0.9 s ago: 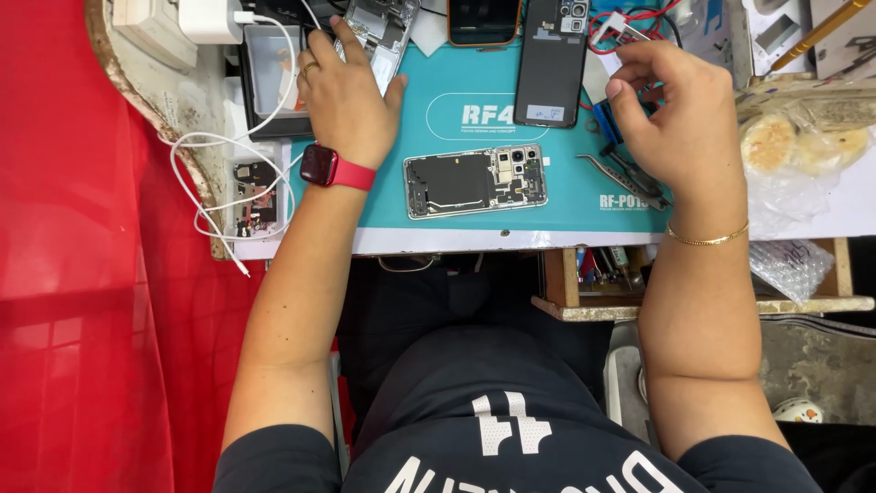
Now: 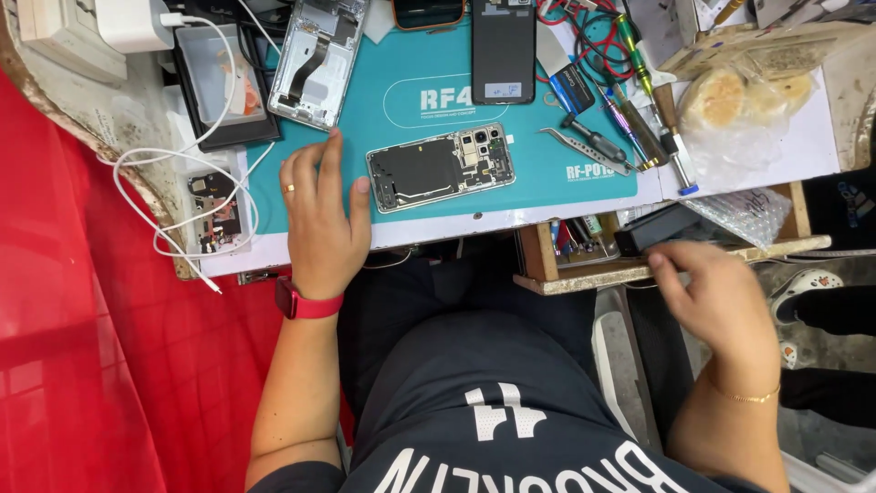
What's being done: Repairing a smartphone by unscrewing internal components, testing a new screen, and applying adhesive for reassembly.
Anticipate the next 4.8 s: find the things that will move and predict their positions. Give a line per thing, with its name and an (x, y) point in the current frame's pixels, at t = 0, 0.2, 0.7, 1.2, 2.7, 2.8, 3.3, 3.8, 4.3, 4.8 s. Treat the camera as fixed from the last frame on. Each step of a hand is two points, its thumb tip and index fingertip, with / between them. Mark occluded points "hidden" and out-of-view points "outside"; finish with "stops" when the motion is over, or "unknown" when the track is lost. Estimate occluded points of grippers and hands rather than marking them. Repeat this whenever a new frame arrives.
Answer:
white adhesive tube: hidden hidden hidden hidden (477, 42) (460, 46) (434, 60) (454, 57) (426, 96) (426, 95)
small white tube cap: hidden hidden hidden hidden (367, 113) (360, 113) (348, 133) (318, 165) stops
left hand: (360, 181)/(337, 135) (353, 177)/(330, 133) (371, 192)/(349, 147) (419, 210)/(414, 147) (367, 115)/(370, 125) (367, 124)/(360, 130) (344, 142)/(344, 155) (300, 166)/(325, 188) (319, 175)/(315, 165) (320, 175)/(314, 164)
right hand: (657, 257)/(649, 250) (653, 250)/(666, 255) (610, 222)/(649, 213) (632, 238)/(633, 233) (491, 26)/outside (474, 26)/(451, 11) (444, 32)/(423, 29) (460, 27)/(442, 30) (416, 83)/(412, 79) (415, 80)/(411, 75)

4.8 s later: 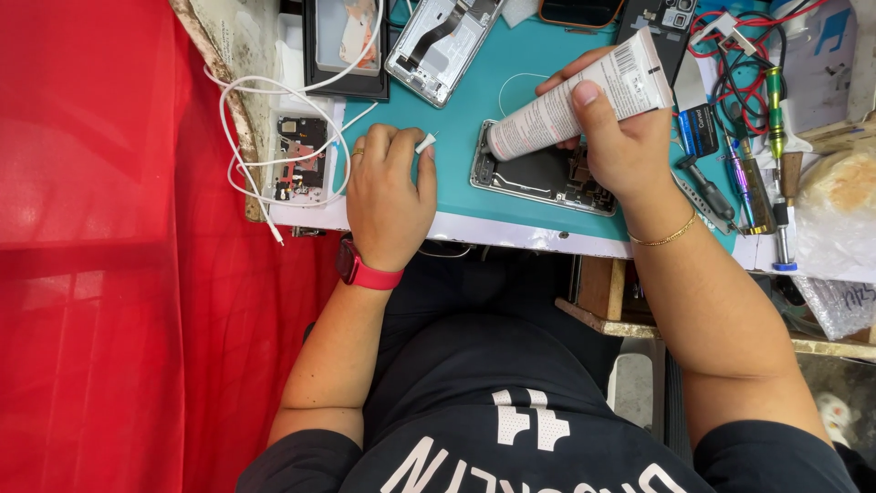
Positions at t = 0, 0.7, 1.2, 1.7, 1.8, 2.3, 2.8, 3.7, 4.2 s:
white adhesive tube: (580, 101) (578, 103) (574, 109) (570, 119) (569, 120) (579, 125) (580, 127) (593, 132) (620, 141)
right hand: (581, 83)/(566, 75) (576, 88)/(564, 84) (570, 95)/(557, 89) (563, 104)/(551, 97) (562, 105)/(550, 97) (570, 111)/(559, 102) (571, 116)/(561, 107) (584, 120)/(574, 110) (612, 128)/(600, 120)

